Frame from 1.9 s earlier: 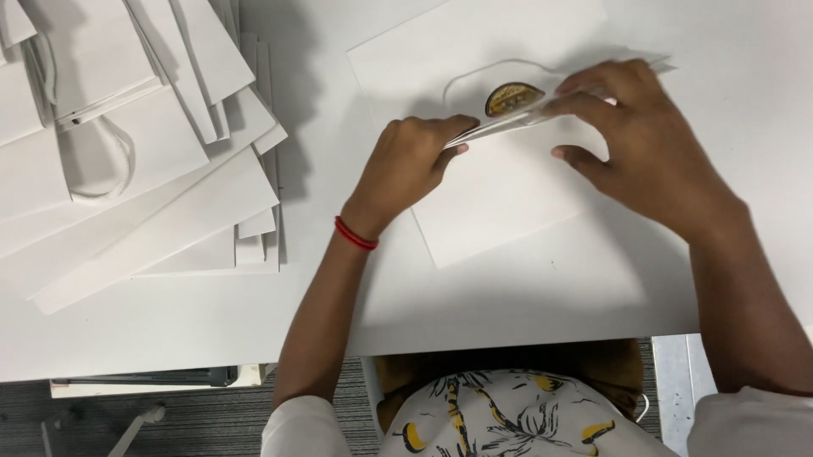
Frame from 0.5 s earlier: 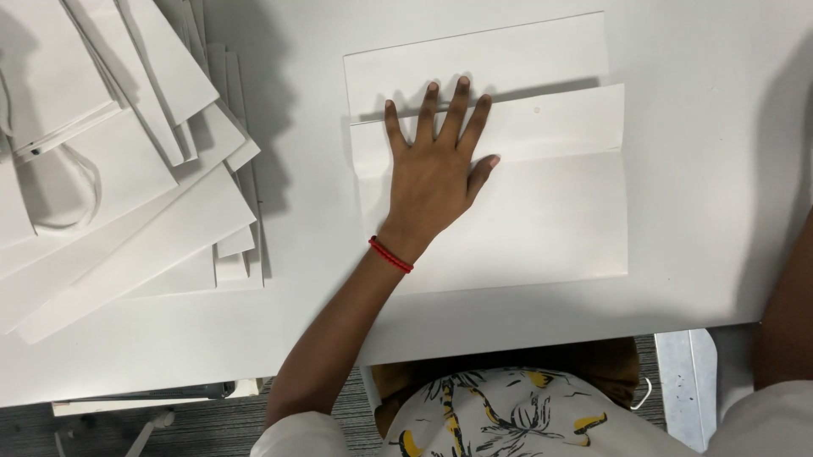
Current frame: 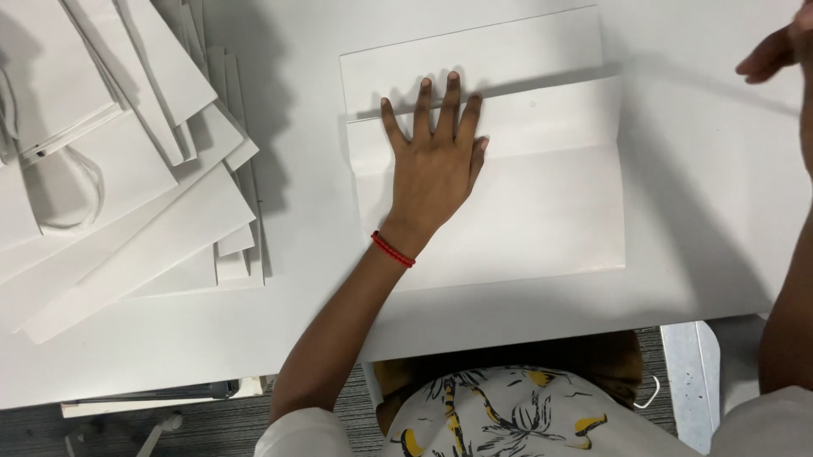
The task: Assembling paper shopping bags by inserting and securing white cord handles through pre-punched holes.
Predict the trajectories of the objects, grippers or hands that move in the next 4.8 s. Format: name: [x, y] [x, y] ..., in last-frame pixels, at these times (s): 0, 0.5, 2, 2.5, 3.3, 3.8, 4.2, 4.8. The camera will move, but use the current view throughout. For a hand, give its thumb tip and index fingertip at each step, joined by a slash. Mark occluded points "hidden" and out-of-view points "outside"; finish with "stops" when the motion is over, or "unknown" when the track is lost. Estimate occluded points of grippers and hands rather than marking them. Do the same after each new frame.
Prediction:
white cord handle with black tips: hidden [704, 152] [670, 145] [668, 147] [669, 153] [670, 152] [664, 155] [674, 177]
left hand: [483, 137]/[472, 97] [485, 140]/[475, 101] [523, 120]/[515, 112] [519, 118]/[516, 117] [522, 123]/[522, 125] [514, 143]/[523, 141] [515, 148]/[521, 157] [510, 149]/[520, 157]

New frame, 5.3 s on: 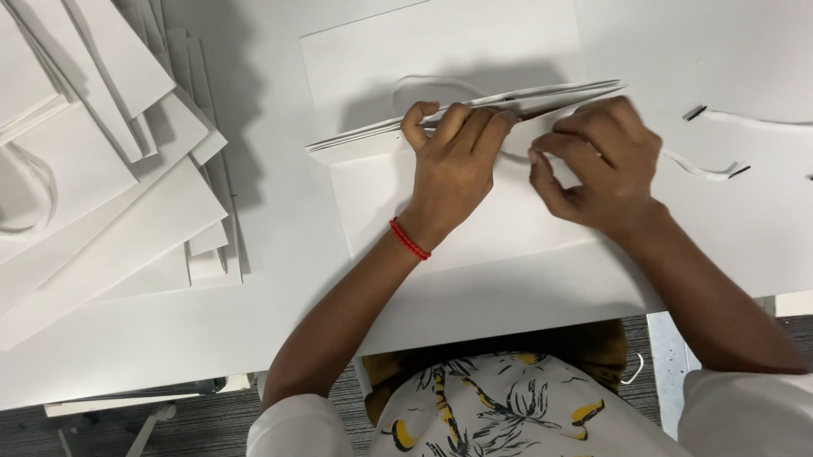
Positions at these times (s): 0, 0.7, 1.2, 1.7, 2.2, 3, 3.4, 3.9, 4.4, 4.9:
white paper bag with round logo and cord handles: [465, 159] [460, 155] [457, 157] [457, 156] [457, 154] [457, 147] [458, 142] [450, 134] [447, 132] [436, 125]
white cord handle with black tips: [667, 155] [647, 145] [638, 148] [649, 149] [649, 144] [683, 167] [582, 144] [537, 155] [519, 190] [538, 175]
left hand: [489, 123]/[508, 115] [496, 109]/[492, 106] [498, 109]/[495, 107] [510, 126]/[496, 121] [526, 132]/[498, 127] [511, 119]/[503, 116] [498, 112]/[503, 98] [483, 108]/[495, 97] [493, 106]/[491, 106] [484, 103]/[473, 99]
right hand: [531, 146]/[537, 142] [536, 117]/[536, 117] [520, 119]/[522, 119] [528, 112]/[538, 109] [540, 137]/[532, 119] [526, 98]/[532, 67] [540, 114]/[553, 112] [507, 170]/[509, 170] [483, 207]/[489, 208] [506, 189]/[504, 183]

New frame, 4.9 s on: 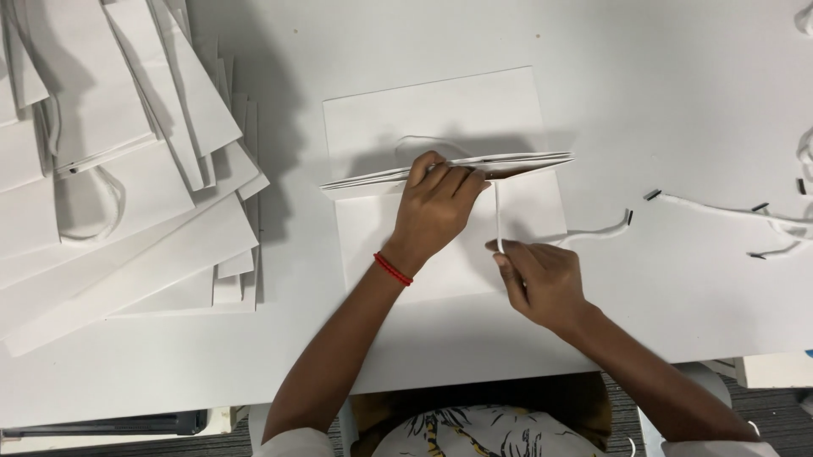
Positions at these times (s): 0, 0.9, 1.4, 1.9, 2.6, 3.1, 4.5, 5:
white paper bag with round logo and cord handles: [445, 193] [454, 196] [459, 208] stops
white cord handle with black tips: [527, 244] [568, 222] [658, 206] [608, 213] [559, 220] [531, 210] [511, 223] [519, 219]
left hand: [486, 180]/[477, 176] [438, 166]/[420, 173] [435, 156]/[419, 168] [433, 155]/[419, 167] [412, 168]/[414, 167] [414, 164]/[411, 166] [403, 163]/[405, 164] [421, 181]/[410, 167]
right hand: [499, 252]/[498, 247] [535, 208]/[546, 185] [735, 239]/[703, 253] unknown

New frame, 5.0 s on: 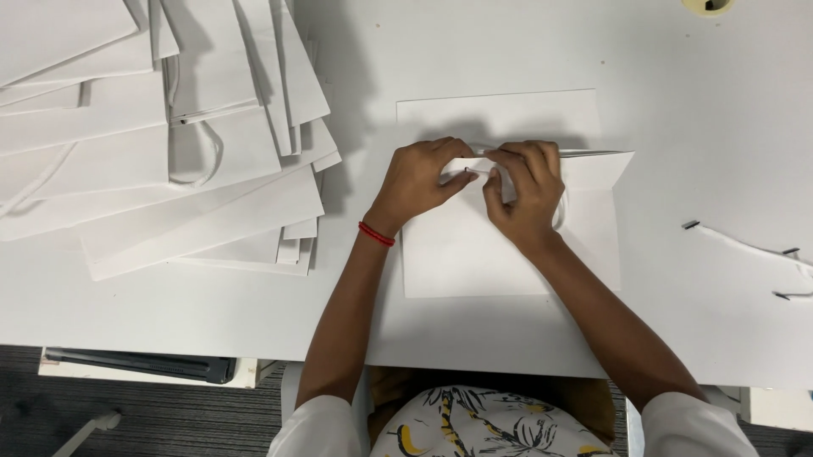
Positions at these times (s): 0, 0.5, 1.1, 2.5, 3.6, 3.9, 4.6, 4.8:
white paper bag with round logo and cord handles: [508, 206] [509, 195] [507, 191] [512, 194] [509, 177] [492, 194] [518, 222] [517, 221]
white cord handle with black tips: [559, 222] [532, 227] [529, 221] [477, 297] [447, 134] stops
left hand: [475, 172]/[468, 158] [474, 163]/[474, 164] [479, 169]/[465, 162] [461, 157]/[465, 151] [465, 225]/[462, 185] [515, 230]/[500, 192] [563, 319]/[552, 242] [557, 327]/[543, 246]
right hand: [493, 165]/[487, 154] [489, 155]/[476, 140] [478, 156]/[481, 151] [463, 305]/[454, 287] [531, 246]/[566, 210] [447, 324]/[471, 300] [532, 237]/[519, 230] [550, 180]/[534, 156]

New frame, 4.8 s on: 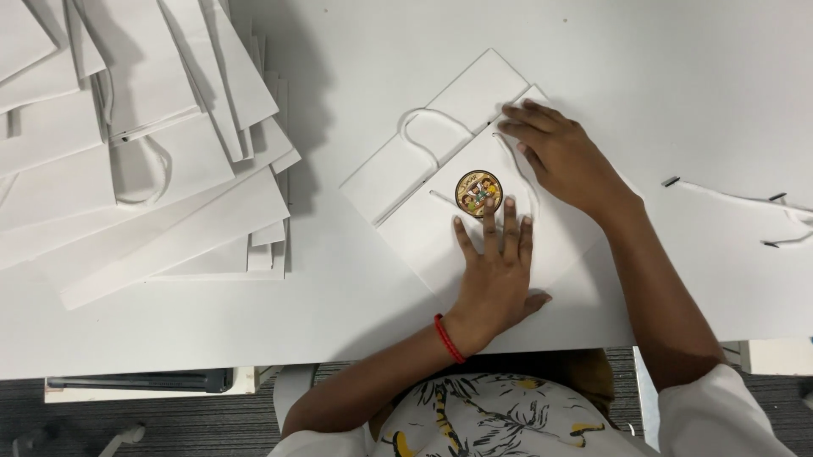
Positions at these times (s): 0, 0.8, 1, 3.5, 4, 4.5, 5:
white paper bag with round logo and cord handles: [493, 197] [470, 183] [476, 191] hidden hidden hidden hidden
left hand: [547, 298]/[523, 219] [455, 248]/[408, 206] [449, 248]/[411, 207] [492, 319]/[479, 292] [491, 308]/[484, 291] [508, 311]/[498, 277] [506, 306]/[498, 269]
right hand: [521, 149]/[501, 127] [558, 183]/[568, 149] [575, 175]/[600, 151] unknown

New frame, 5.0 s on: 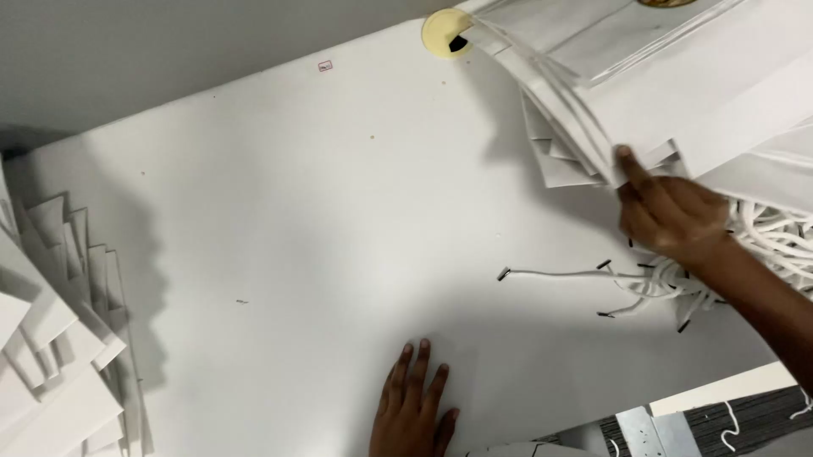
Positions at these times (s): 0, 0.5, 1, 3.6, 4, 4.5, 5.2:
stack of flat white paper bags: [673, 89] [700, 108] [656, 133] [567, 179] stops
left hand: [456, 408]/[441, 366] [472, 401]/[460, 356] [473, 415]/[466, 378] [456, 421]/[455, 387] [275, 386]/[285, 332] outside/[439, 432] [415, 396]/[384, 349]
right hand: [641, 176]/[651, 188] [696, 219]/[722, 203] [688, 202]/[674, 190] unknown

